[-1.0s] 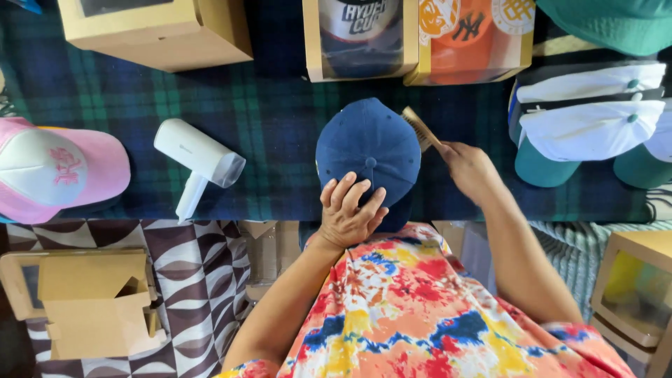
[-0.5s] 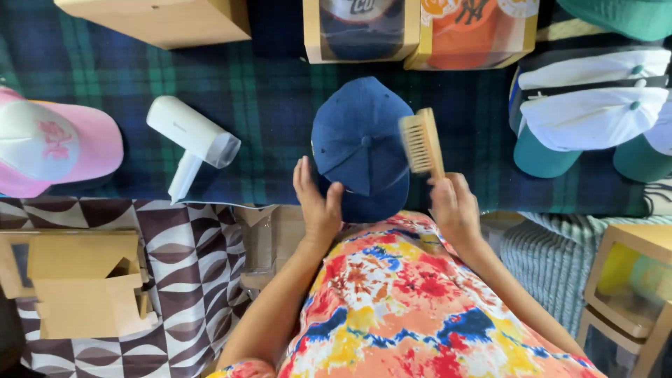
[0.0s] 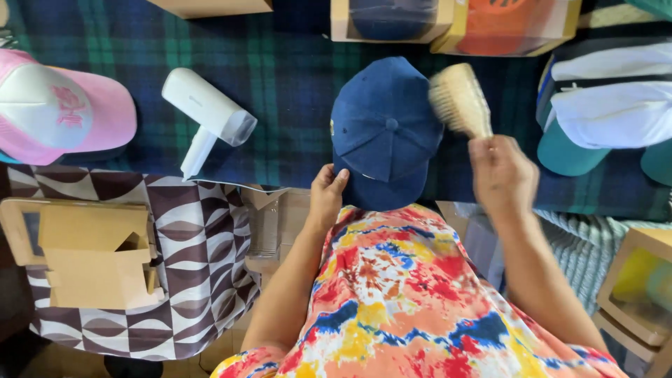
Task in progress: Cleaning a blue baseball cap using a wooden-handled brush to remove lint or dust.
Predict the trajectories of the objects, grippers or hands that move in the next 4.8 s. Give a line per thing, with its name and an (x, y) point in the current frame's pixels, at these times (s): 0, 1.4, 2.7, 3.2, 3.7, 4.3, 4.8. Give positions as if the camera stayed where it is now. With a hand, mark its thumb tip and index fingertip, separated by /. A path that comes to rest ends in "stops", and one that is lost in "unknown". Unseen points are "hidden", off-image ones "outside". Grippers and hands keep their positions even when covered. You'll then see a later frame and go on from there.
wooden-handled brush: (464, 105) (487, 185) (377, 187) (378, 185) (409, 161) (470, 127) (439, 73)
left hand: (345, 170)/(346, 167) (341, 171)/(341, 174) (345, 177)/(347, 177) (344, 177)/(346, 176) (343, 176)/(346, 174) (342, 175)/(339, 168) (396, 177)/(395, 165)
right hand: (465, 148)/(476, 154) (491, 211)/(498, 212) (413, 198)/(419, 196) (410, 193)/(421, 190) (436, 187)/(444, 181) (470, 173)/(477, 170) (457, 115)/(459, 92)

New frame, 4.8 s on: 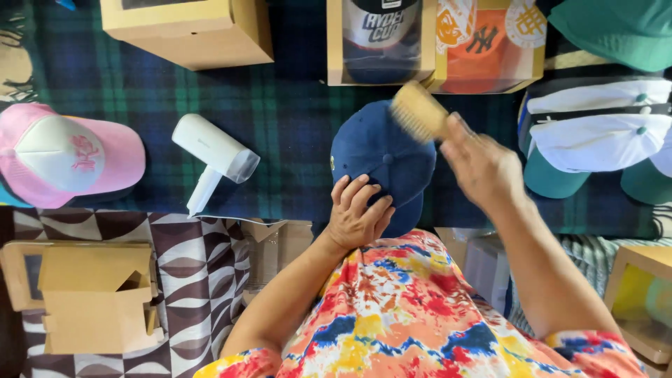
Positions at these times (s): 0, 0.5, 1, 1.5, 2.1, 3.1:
wooden-handled brush: (423, 114) (417, 96) (429, 108) (432, 113) (417, 143) (417, 128)
right hand: (443, 150)/(443, 130) (443, 114)/(442, 100) (451, 126)/(448, 113) (453, 137)/(450, 127) (442, 173)/(444, 166) (439, 167)/(441, 173)

